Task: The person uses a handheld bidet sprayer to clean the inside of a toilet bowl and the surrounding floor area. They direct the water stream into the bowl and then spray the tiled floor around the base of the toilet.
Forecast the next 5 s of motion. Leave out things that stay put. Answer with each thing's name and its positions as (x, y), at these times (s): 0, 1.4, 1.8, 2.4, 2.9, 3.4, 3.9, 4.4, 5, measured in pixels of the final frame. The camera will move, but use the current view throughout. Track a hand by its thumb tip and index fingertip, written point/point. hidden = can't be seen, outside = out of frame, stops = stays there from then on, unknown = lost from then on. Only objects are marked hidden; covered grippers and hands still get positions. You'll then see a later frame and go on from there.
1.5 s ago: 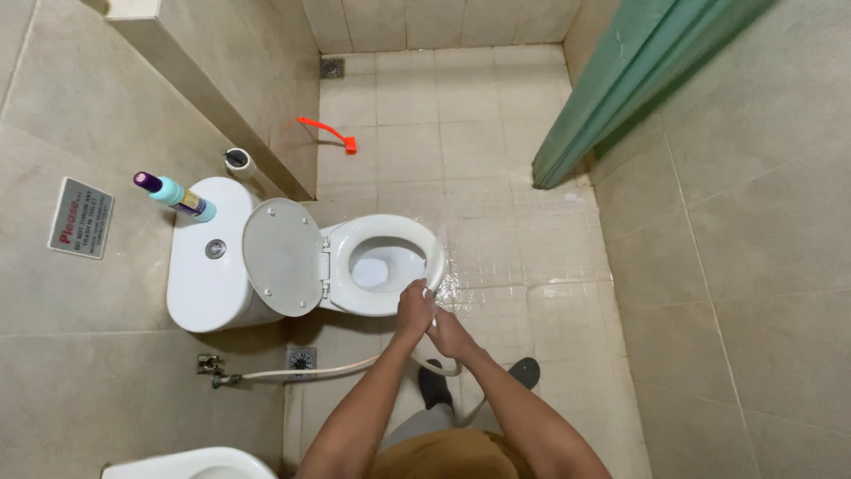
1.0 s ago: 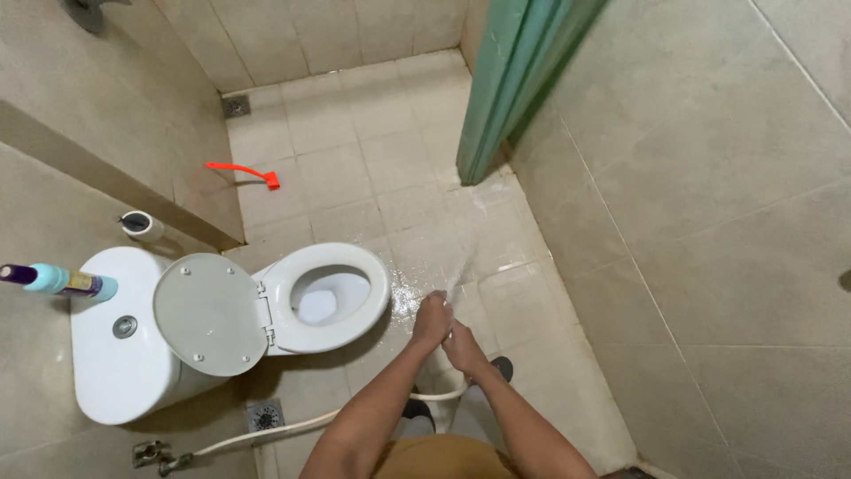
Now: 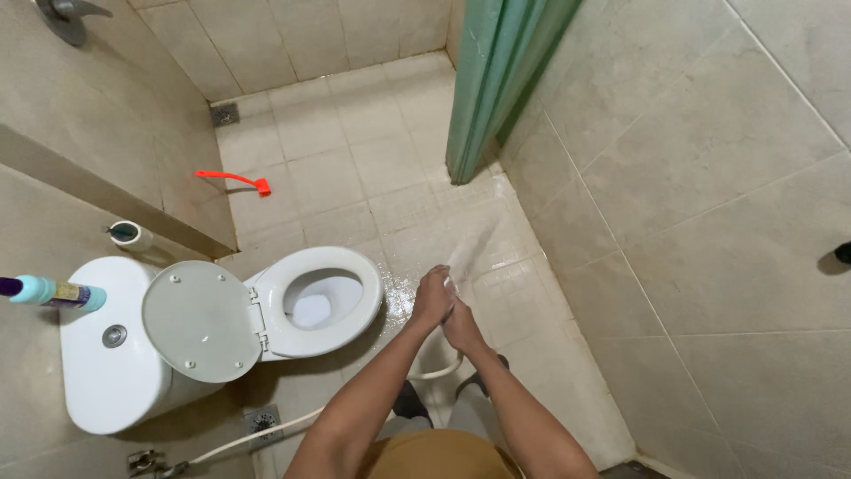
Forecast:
white handheld bidet sprayer with hose: (449, 290) (442, 298) (425, 289) (460, 321) (401, 335) (479, 344) (353, 325) (454, 341) (367, 334)
left hand: (449, 285)/(449, 271) (439, 292)/(439, 278) (426, 282)/(424, 268) (459, 313)/(460, 300) (404, 322)/(396, 308) (477, 335)/(475, 319) (356, 315)/(352, 300) (453, 333)/(454, 318) (378, 322)/(377, 304)
right hand: (443, 307)/(441, 298) (432, 319)/(429, 310) (422, 308)/(419, 297) (452, 341)/(451, 335) (402, 355)/(399, 344) (468, 362)/(466, 355) (352, 347)/(349, 333) (436, 362)/(435, 356) (368, 347)/(370, 336)

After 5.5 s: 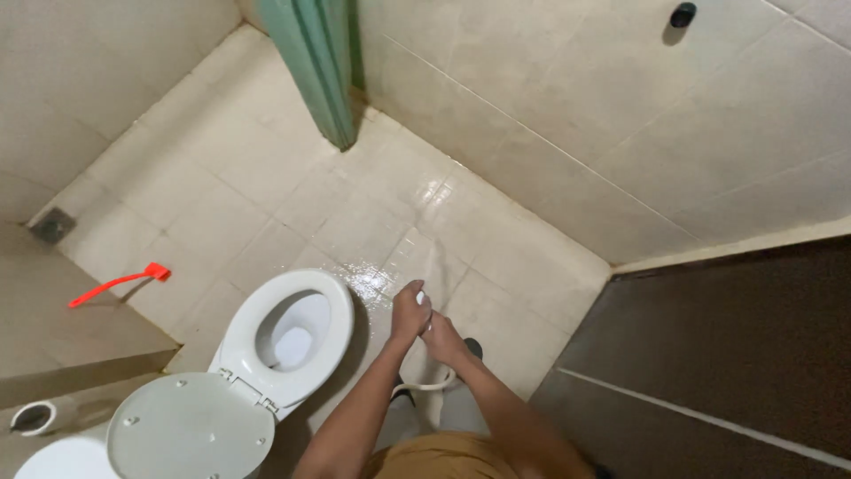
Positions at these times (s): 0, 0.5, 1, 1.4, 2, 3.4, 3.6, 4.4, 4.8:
white handheld bidet sprayer with hose: (424, 307) (397, 298) (463, 303) (440, 298) (488, 296) (421, 292) (418, 297) (407, 303) (459, 305)
left hand: (422, 295)/(417, 280) (401, 288)/(395, 273) (461, 291)/(456, 275) (445, 289)/(440, 273) (487, 285)/(486, 271) (425, 284)/(419, 266) (420, 288)/(412, 270) (412, 294)/(404, 278) (460, 296)/(455, 280)
right hand: (415, 327)/(414, 319) (393, 316)/(396, 305) (451, 321)/(449, 314) (439, 315)/(439, 308) (476, 311)/(478, 302) (420, 310)/(423, 300) (413, 318)/(415, 308) (405, 323)/(409, 313) (450, 322)/(451, 317)

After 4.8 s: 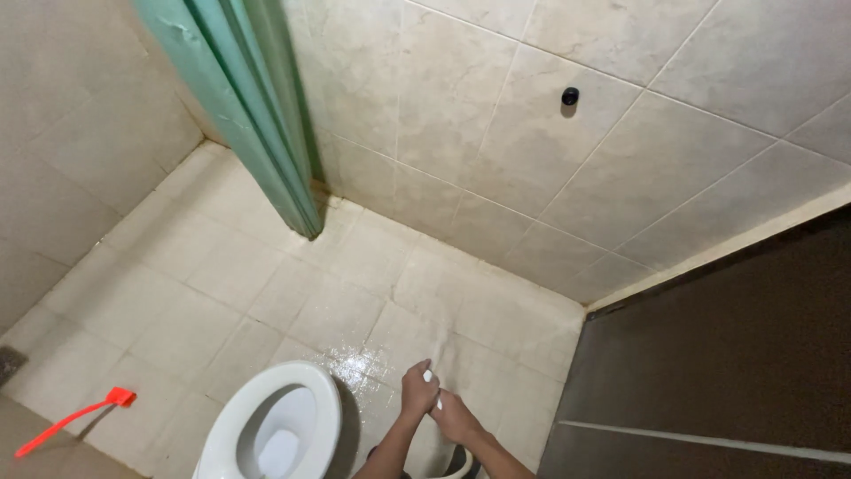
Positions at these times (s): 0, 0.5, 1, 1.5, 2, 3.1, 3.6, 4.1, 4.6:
white handheld bidet sprayer with hose: (432, 386) (351, 400) (392, 373) (307, 400) (361, 371) (315, 388) (298, 372) (298, 366) (282, 370)
left hand: (432, 376)/(425, 359) (355, 384)/(344, 370) (391, 362)/(383, 345) (308, 386)/(295, 370) (363, 362)/(353, 346) (316, 376)/(300, 364) (297, 358)/(280, 348) (302, 355)/(288, 341) (281, 356)/(264, 346)
right hand: (424, 406)/(425, 401) (352, 420)/(358, 409) (386, 393)/(388, 383) (310, 424)/(317, 411) (361, 393)/(362, 379) (323, 405)/(321, 388) (295, 401)/(299, 383) (300, 386)/(304, 372) (279, 396)/(290, 381)

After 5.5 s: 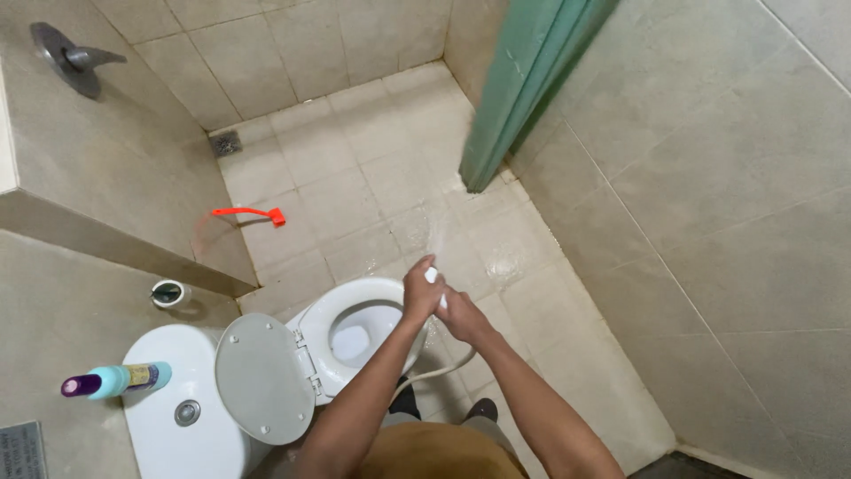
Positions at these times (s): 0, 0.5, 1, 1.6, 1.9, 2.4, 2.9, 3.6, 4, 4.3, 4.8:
white handheld bidet sprayer with hose: (436, 283) (397, 284) (432, 283) (396, 282) (436, 279) (399, 277) (429, 275) (418, 274) (418, 270) (412, 272) (420, 269)
left hand: (437, 273)/(429, 254) (407, 276)/(399, 257) (434, 274)/(427, 252) (399, 271)/(390, 252) (437, 269)/(430, 247) (402, 267)/(393, 246) (432, 262)/(425, 239) (417, 262)/(408, 240) (424, 260)/(416, 238) (414, 260)/(404, 237) (424, 257)/(414, 234)
right hand: (425, 306)/(432, 296) (403, 304)/(413, 296) (427, 301)/(434, 285) (398, 303)/(406, 291) (432, 299)/(435, 284) (399, 297)/(408, 289) (427, 291)/(430, 276) (416, 293)/(420, 277) (422, 288)/(426, 273) (414, 293)/(419, 277) (425, 289)/(426, 269)

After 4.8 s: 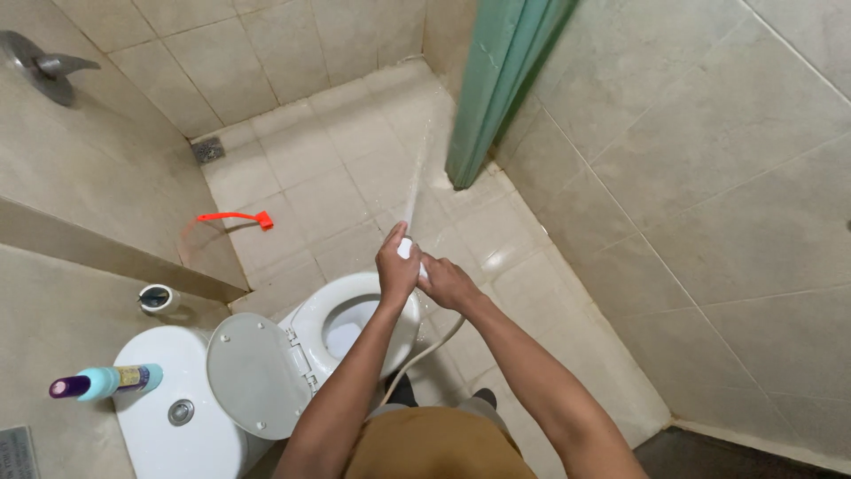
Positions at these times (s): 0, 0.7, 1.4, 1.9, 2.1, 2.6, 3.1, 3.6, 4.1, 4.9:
white handheld bidet sprayer with hose: (411, 257) (427, 257) (411, 254) (394, 257) (391, 260) (411, 256) (397, 261) (411, 258) (380, 274) (386, 365)
left hand: (415, 244)/(404, 222) (428, 244)/(419, 223) (410, 241)/(400, 221) (395, 244)/(384, 224) (388, 248)/(375, 228) (412, 245)/(402, 224) (394, 249)/(382, 230) (411, 246)/(402, 224) (380, 263)/(367, 245) (384, 354)/(366, 339)
right hand: (417, 275)/(417, 256) (426, 276)/(430, 260) (412, 274)/(414, 259) (397, 274)/(400, 263) (392, 278)/(391, 259) (413, 271)/(414, 254) (399, 283)/(401, 267) (413, 274)/(416, 259) (382, 296)/(385, 282) (397, 377)/(399, 369)

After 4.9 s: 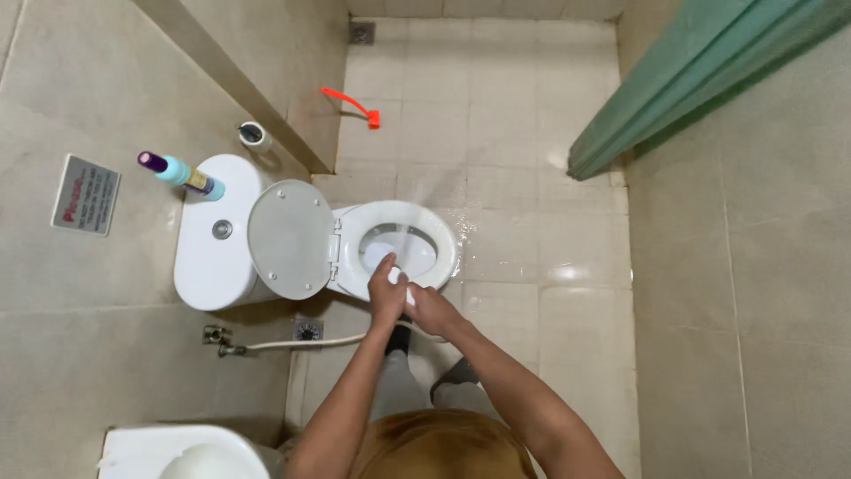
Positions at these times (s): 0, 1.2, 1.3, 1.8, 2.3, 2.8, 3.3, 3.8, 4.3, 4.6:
white handheld bidet sprayer with hose: (400, 285) (375, 319) (396, 311) (383, 321) (406, 324) (363, 330) (385, 326) (402, 329) (373, 327) (413, 323)
left hand: (404, 275)/(396, 254) (375, 308)/(366, 292) (397, 305)/(390, 289) (386, 312)/(380, 295) (405, 313)/(398, 299) (363, 322)/(355, 309) (385, 317)/(378, 305) (400, 316)/(393, 306) (375, 317)/(369, 307) (411, 313)/(405, 301)
right hand: (403, 299)/(409, 294) (366, 336)/(369, 329) (389, 334)/(394, 328) (379, 333)/(383, 328) (394, 339)/(397, 338) (360, 345)/(364, 343) (377, 338)/(382, 339) (394, 343)/(396, 345) (368, 340)/(369, 340) (403, 338)/(406, 342)

